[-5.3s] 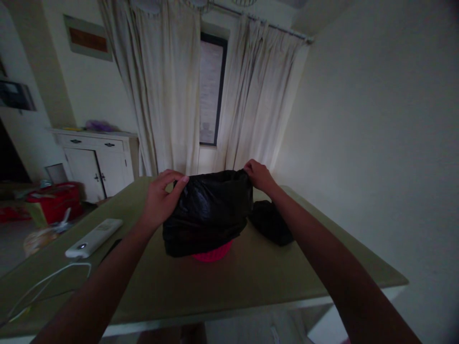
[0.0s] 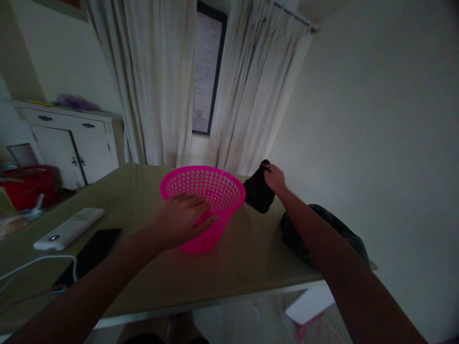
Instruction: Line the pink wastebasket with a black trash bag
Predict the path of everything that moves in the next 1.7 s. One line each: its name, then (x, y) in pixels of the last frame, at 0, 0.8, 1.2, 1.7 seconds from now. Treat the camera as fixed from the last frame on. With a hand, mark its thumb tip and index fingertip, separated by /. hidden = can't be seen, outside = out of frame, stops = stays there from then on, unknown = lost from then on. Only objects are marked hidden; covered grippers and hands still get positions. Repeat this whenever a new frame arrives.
black trash bag with rubbish: (259, 189) (200, 180) (200, 189) (208, 195)
left hand: (215, 216)/(205, 215) (195, 160)/(193, 163) (189, 163)/(188, 169) (200, 182)/(192, 185)
right hand: (270, 165)/(267, 162) (208, 147)/(202, 145) (227, 161)/(223, 161) (225, 171)/(222, 168)

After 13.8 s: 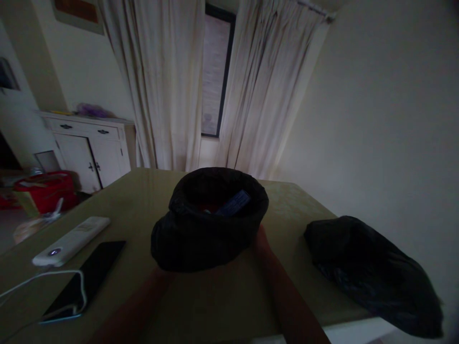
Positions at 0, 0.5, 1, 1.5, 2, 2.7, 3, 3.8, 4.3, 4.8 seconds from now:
black trash bag with rubbish: (211, 220) (218, 211) (227, 206) (233, 202) (229, 205) (231, 203) (220, 196) (233, 195) (226, 218) (241, 202)
right hand: (244, 219)/(243, 217) (244, 224)/(242, 220) (260, 216)/(257, 209) (296, 197)/(294, 189) (281, 204)/(280, 190) (241, 146)/(243, 142) (226, 33)/(228, 86) (331, 104)/(343, 129) (230, 199)/(231, 152) (192, 209)/(190, 203)

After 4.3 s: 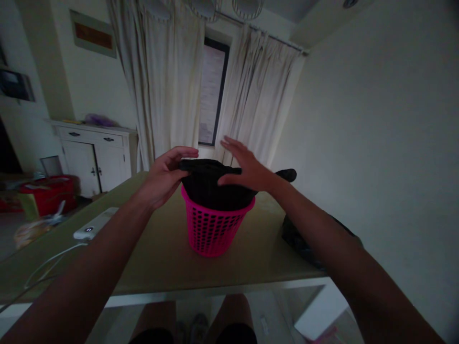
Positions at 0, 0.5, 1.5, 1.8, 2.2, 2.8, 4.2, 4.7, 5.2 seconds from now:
black trash bag with rubbish: (218, 187) (228, 186) (231, 185) (217, 186) (217, 188) (216, 186) (212, 189) (213, 190) (210, 187)
left hand: (198, 171)/(198, 153) (210, 182)/(211, 171) (228, 184)/(225, 181) (208, 150)/(220, 168) (215, 155)/(217, 166) (222, 171)/(215, 173) (217, 168)/(214, 173) (220, 167)/(215, 174) (182, 173)/(180, 181)
right hand: (221, 179)/(222, 154) (197, 191)/(195, 188) (233, 167)/(231, 166) (217, 171)/(221, 173) (215, 171)/(215, 178) (210, 181)/(212, 183) (216, 185)/(213, 172) (219, 184)/(217, 184) (246, 187)/(248, 188)

